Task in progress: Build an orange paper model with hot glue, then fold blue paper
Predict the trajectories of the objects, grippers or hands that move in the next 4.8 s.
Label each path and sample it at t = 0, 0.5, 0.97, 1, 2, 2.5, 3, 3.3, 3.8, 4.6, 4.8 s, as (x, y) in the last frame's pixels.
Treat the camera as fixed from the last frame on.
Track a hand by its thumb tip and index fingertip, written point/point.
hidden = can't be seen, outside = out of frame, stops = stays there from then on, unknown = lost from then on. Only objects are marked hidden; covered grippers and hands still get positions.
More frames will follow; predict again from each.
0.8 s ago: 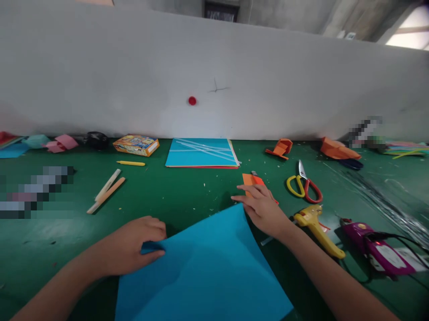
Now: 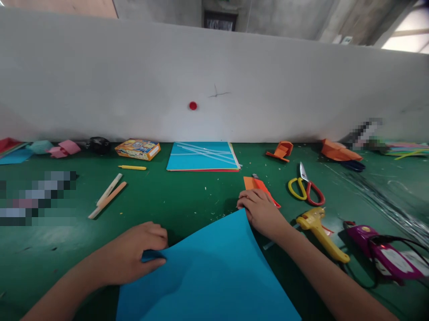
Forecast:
blue paper sheet: (206, 275) (207, 277) (203, 267) (203, 266) (212, 246) (223, 258) (223, 257) (219, 248) (220, 243) (218, 245) (217, 250)
right hand: (242, 206)/(238, 209) (268, 182)/(267, 184) (306, 174)/(296, 172) (303, 176)/(294, 175) (243, 208)/(232, 206) (240, 229)/(226, 216) (227, 243)/(212, 227) (226, 240)/(213, 222) (225, 240)/(213, 224) (224, 243)/(207, 227) (217, 255)/(204, 234)

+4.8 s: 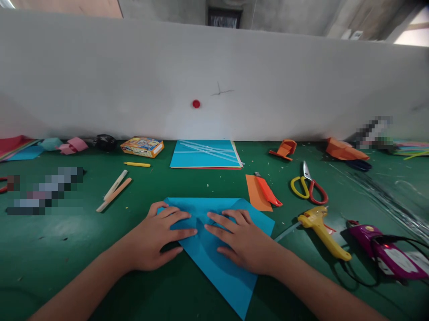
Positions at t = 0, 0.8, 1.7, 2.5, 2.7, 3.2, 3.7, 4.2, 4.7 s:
blue paper sheet: (219, 243) (223, 239) stops
left hand: (178, 243)/(197, 233) (185, 242)/(194, 207) (185, 235)/(195, 207) (185, 223)/(193, 205) (188, 227)/(194, 202) (187, 228)/(198, 210) (187, 229)/(198, 211) (188, 229)/(190, 202) (187, 229)/(186, 202)
right hand: (218, 249)/(206, 228) (219, 258)/(206, 240) (220, 243)/(204, 237) (222, 247)/(207, 248) (223, 251)/(208, 252) (225, 253)/(207, 255) (224, 250)/(210, 255) (225, 249)/(213, 255) (225, 250)/(215, 256)

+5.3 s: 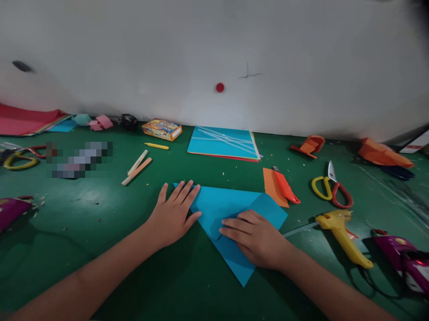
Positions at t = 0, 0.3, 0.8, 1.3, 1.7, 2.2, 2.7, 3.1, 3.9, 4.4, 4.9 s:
left hand: (200, 211)/(199, 187) (201, 211)/(199, 187) (198, 208)/(186, 181) (162, 183)/(165, 175) (195, 214)/(204, 192) (188, 203)/(190, 181) (192, 201)/(187, 180) (194, 205)/(188, 179) (194, 207)/(193, 182) (191, 206)/(186, 180) (192, 206)/(187, 180)
right hand: (233, 238)/(220, 232) (228, 266)/(209, 236) (226, 268)/(209, 234) (226, 266)/(210, 234) (226, 264)/(210, 234) (226, 266)/(209, 235) (225, 262)/(210, 235) (225, 262)/(210, 235) (223, 254)/(210, 237) (192, 213)/(190, 189) (195, 206)/(190, 183)

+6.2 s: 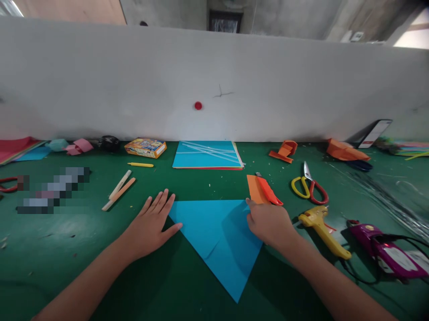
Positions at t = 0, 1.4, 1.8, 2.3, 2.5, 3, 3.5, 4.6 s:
blue paper sheet: (223, 236) (225, 238) (225, 239) (226, 239) (225, 239) (225, 240) (213, 236) (208, 236)
left hand: (180, 224)/(175, 195) (165, 215)/(172, 198) (170, 210)/(174, 205) (170, 211)/(175, 205) (169, 211)/(174, 207) (168, 209)/(167, 210) (162, 204)/(160, 207) (155, 205)/(156, 203)

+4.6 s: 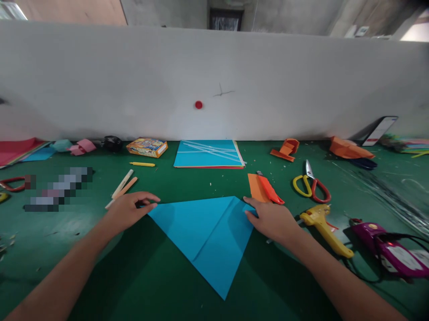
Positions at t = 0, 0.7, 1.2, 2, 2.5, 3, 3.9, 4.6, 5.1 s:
blue paper sheet: (209, 234) (189, 215) (201, 221) (202, 222) (203, 222) (195, 211) (186, 225) (211, 221) (232, 239)
left hand: (156, 204)/(157, 202) (135, 186)/(135, 183) (147, 201)/(146, 204) (166, 215)/(175, 208) (166, 215)/(175, 208) (165, 218)/(175, 217) (173, 217)/(183, 210) (188, 225)/(196, 208) (200, 246)/(221, 237)

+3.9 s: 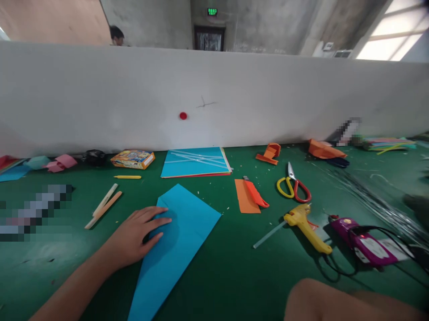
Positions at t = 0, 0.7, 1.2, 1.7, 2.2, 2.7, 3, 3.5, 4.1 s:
blue paper sheet: (174, 239) (199, 232) (220, 249) stops
red utility knife: (255, 193) (255, 193) (255, 193) (253, 188) (247, 192) (235, 197) (230, 204) (203, 227) (204, 231)
left hand: (160, 232)/(170, 224) (175, 240)/(183, 221) (187, 261)/(208, 248) (194, 259)/(214, 246) (194, 261)/(211, 246) (192, 261)/(211, 247) (194, 266)/(212, 250) (201, 305)/(215, 255) (176, 280)/(183, 246)

